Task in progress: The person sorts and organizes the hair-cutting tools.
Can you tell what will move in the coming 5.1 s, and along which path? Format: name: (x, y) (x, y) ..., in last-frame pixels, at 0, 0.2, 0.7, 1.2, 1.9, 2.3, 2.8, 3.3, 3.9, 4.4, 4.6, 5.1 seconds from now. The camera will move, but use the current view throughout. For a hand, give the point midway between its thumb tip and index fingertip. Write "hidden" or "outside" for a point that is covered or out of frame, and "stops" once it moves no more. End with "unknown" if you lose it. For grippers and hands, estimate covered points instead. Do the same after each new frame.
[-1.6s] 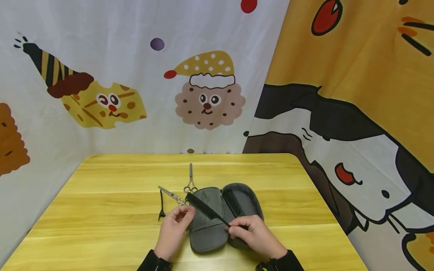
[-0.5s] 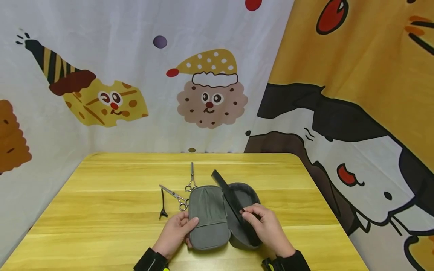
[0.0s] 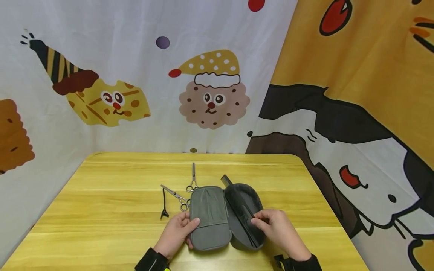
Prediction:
black tail comb: (239, 206) (239, 211) (242, 215) (240, 215) (239, 215) stops
left hand: (202, 220) (202, 221) (202, 221) (202, 222) (202, 222) (202, 222) (203, 223) (203, 223) (203, 223) (202, 222) (200, 224) (176, 213)
right hand: (254, 223) (254, 230) (263, 238) (252, 241) (250, 243) (250, 242) (249, 241) (249, 238) stops

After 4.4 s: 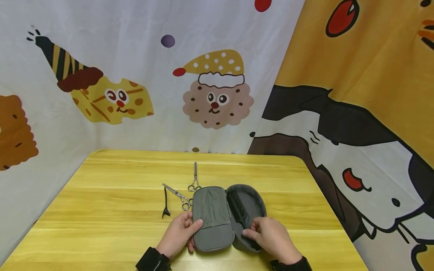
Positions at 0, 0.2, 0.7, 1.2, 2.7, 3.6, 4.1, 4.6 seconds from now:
black hair clip: (166, 204) (166, 204) (166, 204) (166, 202) (181, 198) (222, 237) (226, 227) (235, 207)
left hand: (204, 221) (202, 223) (178, 212) (169, 209) (184, 209) (229, 243) (217, 226) (199, 214)

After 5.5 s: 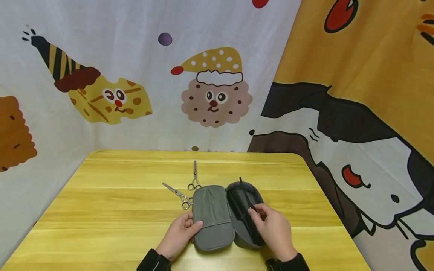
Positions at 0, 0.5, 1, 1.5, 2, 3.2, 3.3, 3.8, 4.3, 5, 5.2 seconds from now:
grey zip case: (229, 216) (229, 216) (229, 216) (229, 216) (229, 216) (230, 217) (229, 217) (229, 217) (227, 216) (218, 205) (218, 204)
black hair clip: (246, 197) (247, 206) (247, 207) (247, 207) (247, 207) (249, 208) (249, 208) (249, 208) (240, 197) stops

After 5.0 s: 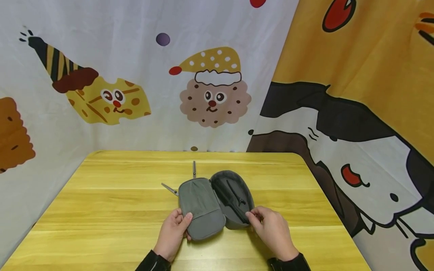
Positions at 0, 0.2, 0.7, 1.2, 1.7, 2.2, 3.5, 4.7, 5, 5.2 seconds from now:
silver cutting scissors: (176, 193) (176, 193) (176, 193) (176, 193) (176, 193) (176, 193) hidden (238, 209) (236, 211) (236, 212)
left hand: (194, 213) (193, 213) (193, 213) (190, 211) (184, 209) (174, 199) unknown

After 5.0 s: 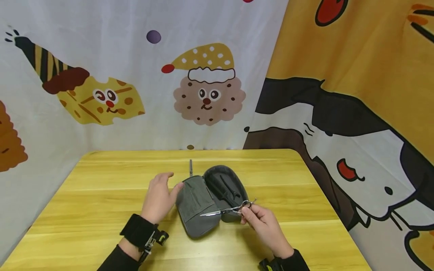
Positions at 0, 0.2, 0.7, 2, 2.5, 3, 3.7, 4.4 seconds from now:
grey zip case: (212, 199) (212, 199) (224, 204) (215, 191) stops
silver cutting scissors: (228, 211) (228, 211) (234, 203) (248, 194) (248, 194) (247, 188) (242, 199) (235, 202)
left hand: (182, 181) (176, 186) (196, 205) stops
right hand: (245, 215) (245, 214) (251, 207) (261, 196) (259, 198) (261, 198) (258, 199) (252, 203)

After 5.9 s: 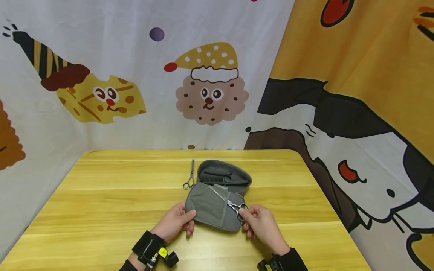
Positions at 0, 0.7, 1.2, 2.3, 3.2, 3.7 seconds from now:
left hand: (199, 213) (225, 204) (224, 208) (221, 205) (220, 207) (222, 197)
right hand: (244, 216) (242, 218) (241, 218) (236, 212) (239, 212) (238, 214)

